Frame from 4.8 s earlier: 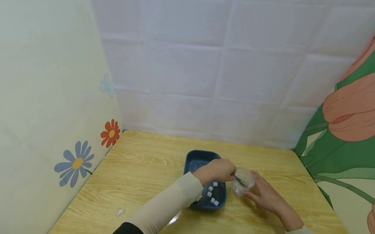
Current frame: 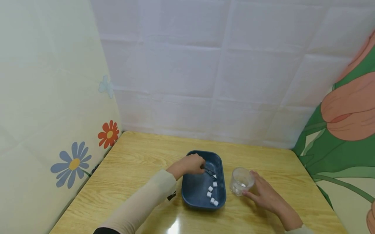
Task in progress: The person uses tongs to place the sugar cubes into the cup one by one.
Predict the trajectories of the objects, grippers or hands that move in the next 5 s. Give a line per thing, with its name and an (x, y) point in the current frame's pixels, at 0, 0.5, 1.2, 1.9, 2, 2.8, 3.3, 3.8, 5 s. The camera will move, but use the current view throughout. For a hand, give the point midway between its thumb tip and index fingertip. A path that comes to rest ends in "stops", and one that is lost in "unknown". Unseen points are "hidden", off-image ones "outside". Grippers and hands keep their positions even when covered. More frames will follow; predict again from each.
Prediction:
metal tongs: (210, 172) (209, 172) (209, 171) (209, 166) (209, 166) (213, 163) (216, 162) (222, 162) (233, 167)
white sugar cube: (214, 176) (215, 176) (215, 175) (215, 169) (215, 169) (219, 165) (223, 165) (230, 166) (241, 170)
left hand: (206, 173) (207, 174) (207, 172) (206, 167) (206, 167) (209, 164) (213, 164) (218, 164) (229, 169)

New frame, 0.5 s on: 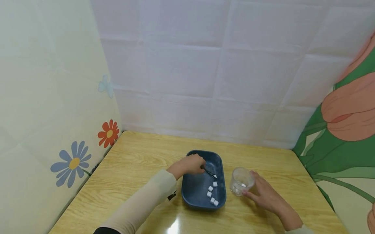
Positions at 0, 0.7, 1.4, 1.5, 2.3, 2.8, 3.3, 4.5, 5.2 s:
metal tongs: (209, 172) (209, 171) (209, 165) (209, 165) (213, 162) (216, 162) (222, 162) (233, 167) (236, 170)
white sugar cube: (215, 176) (215, 175) (215, 169) (215, 169) (219, 165) (223, 165) (230, 166) (241, 170) (243, 174)
left hand: (207, 174) (207, 172) (206, 167) (206, 167) (209, 164) (213, 164) (218, 164) (229, 169) (233, 172)

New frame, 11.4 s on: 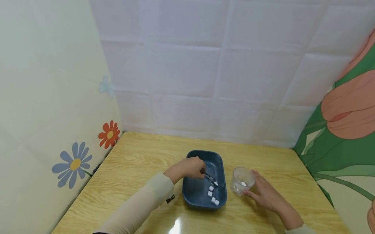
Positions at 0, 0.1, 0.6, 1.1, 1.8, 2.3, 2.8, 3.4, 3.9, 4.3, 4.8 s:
metal tongs: (210, 178) (210, 178) (210, 178) (211, 175) (213, 167) (215, 163) (222, 163) (229, 165) (232, 168) (234, 171) (235, 176)
white sugar cube: (216, 184) (216, 184) (216, 184) (217, 180) (219, 171) (222, 167) (229, 166) (236, 168) (239, 172) (241, 176) (242, 180)
left hand: (206, 179) (207, 179) (207, 180) (208, 176) (209, 168) (211, 164) (217, 163) (224, 166) (227, 169) (230, 172) (230, 176)

